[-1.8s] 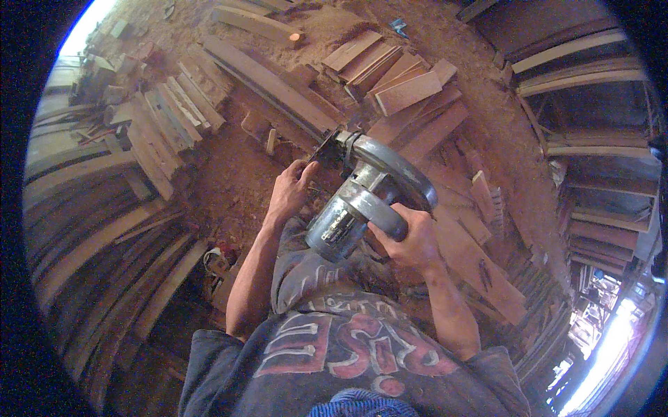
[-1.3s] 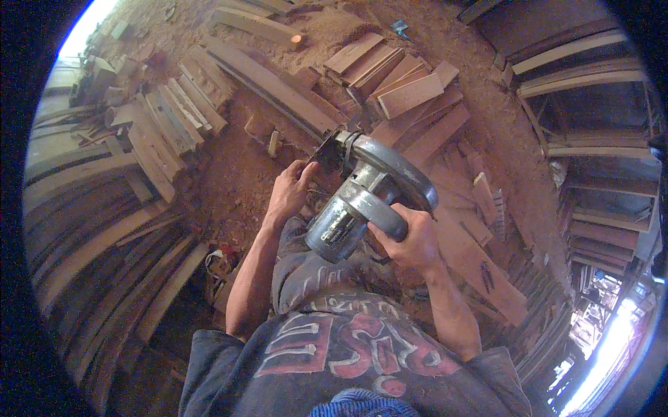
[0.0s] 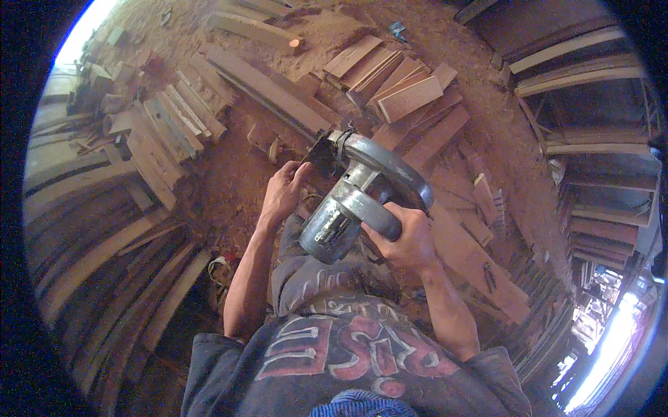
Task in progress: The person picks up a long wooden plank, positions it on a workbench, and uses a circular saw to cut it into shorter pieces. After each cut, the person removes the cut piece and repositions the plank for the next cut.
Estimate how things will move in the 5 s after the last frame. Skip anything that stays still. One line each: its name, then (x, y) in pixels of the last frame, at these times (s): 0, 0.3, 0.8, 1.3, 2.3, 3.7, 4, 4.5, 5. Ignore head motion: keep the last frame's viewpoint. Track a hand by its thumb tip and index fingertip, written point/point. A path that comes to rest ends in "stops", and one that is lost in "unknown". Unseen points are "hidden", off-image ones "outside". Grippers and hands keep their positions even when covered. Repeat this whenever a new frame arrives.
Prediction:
circular saw: (360, 190) (359, 189) (358, 190) (358, 189) (339, 180) (340, 158) stops
left hand: (307, 165)/(303, 168) (307, 164)/(302, 168) (306, 163)/(303, 166) (305, 163)/(300, 166) (283, 151)/(285, 156) (282, 136)/(279, 142) stops
right hand: (366, 225)/(379, 222) (365, 226)/(378, 222) (365, 224)/(376, 220) (365, 226)/(377, 221) (351, 233)/(356, 202) (335, 206)/(353, 192) (334, 209)/(353, 195) stops

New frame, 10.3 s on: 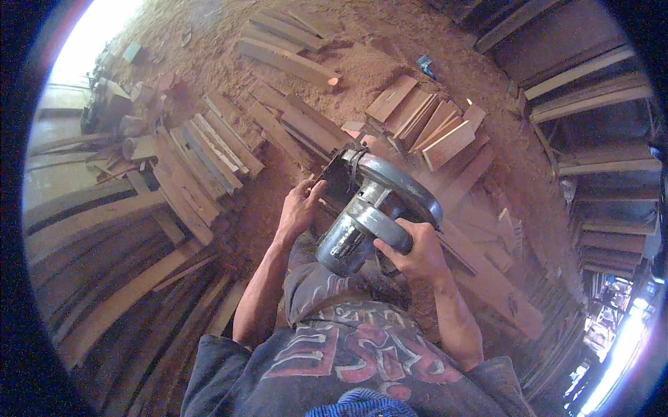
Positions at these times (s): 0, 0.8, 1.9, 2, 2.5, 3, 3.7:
right hand: (377, 246)/(386, 235) (374, 244)/(384, 232) (362, 247)/(372, 225) (361, 246)/(371, 226) (363, 244)/(372, 225) (374, 237)/(387, 226) (373, 241)/(386, 228)

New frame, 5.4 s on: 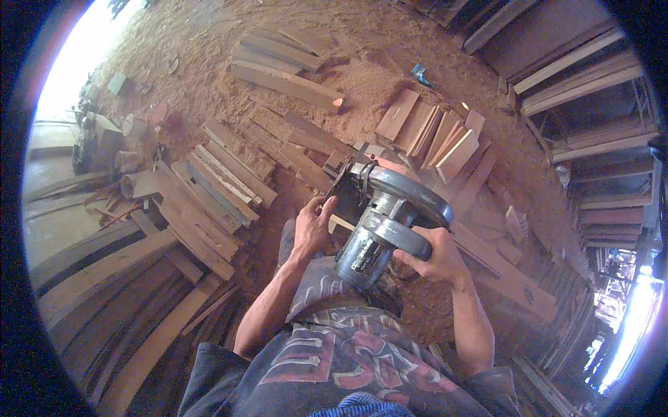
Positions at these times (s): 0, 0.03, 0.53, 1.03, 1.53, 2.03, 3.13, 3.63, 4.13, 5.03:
circular saw: (384, 215) (384, 215) (383, 213) (380, 214) (379, 214) (378, 214) (372, 215) (367, 215) (365, 215) (250, 205)
left hand: (335, 199)/(328, 201) (334, 199)/(328, 201) (332, 198)/(325, 199) (330, 199)/(325, 201) (325, 198)/(321, 201) (325, 200)/(320, 203) (323, 198)/(318, 199) (320, 199)/(316, 199) (316, 197)/(313, 199) (192, 192)/(197, 194)
right hand: (396, 257)/(403, 242) (396, 257)/(403, 243) (395, 257)/(402, 244) (392, 258)/(400, 245) (390, 256)/(397, 245) (388, 255)/(394, 246) (384, 255)/(391, 245) (380, 254)/(389, 249) (378, 254)/(385, 249) (270, 253)/(262, 234)

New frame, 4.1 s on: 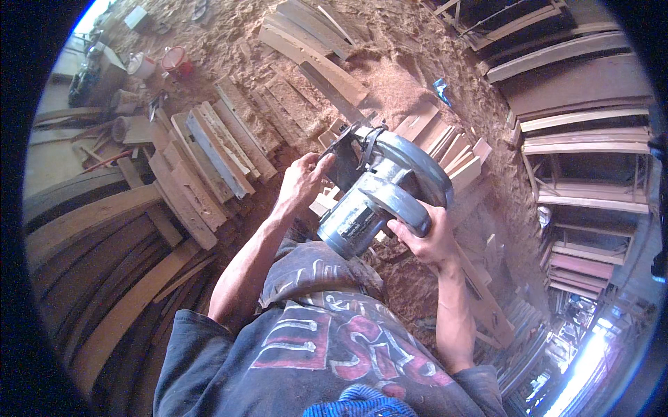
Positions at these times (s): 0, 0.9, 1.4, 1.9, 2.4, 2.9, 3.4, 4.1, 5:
circular saw: (381, 185) (264, 141) (302, 192) (410, 321) (447, 368) (482, 330) (487, 293) (477, 278) (477, 279)
narrow wooden strip: hidden (421, 236) (421, 236) (421, 236) (421, 236) (421, 236) (421, 236) (417, 252) (419, 240)
left hand: (332, 156)/(324, 162) (202, 116)/(204, 124) (235, 146)/(236, 149) (403, 268)/(393, 253) (461, 337)/(456, 318) (476, 304)/(477, 294) (439, 287)/(426, 276) (419, 271)/(388, 263) (412, 271)/(391, 270)
right hand: (391, 224)/(397, 221) (279, 192)/(276, 168) (313, 267)/(313, 220) (383, 371)/(408, 350) (418, 392)/(433, 397) (472, 350)/(477, 348) (484, 313)/(489, 301) (481, 294)/(483, 285) (479, 293)/(484, 279)

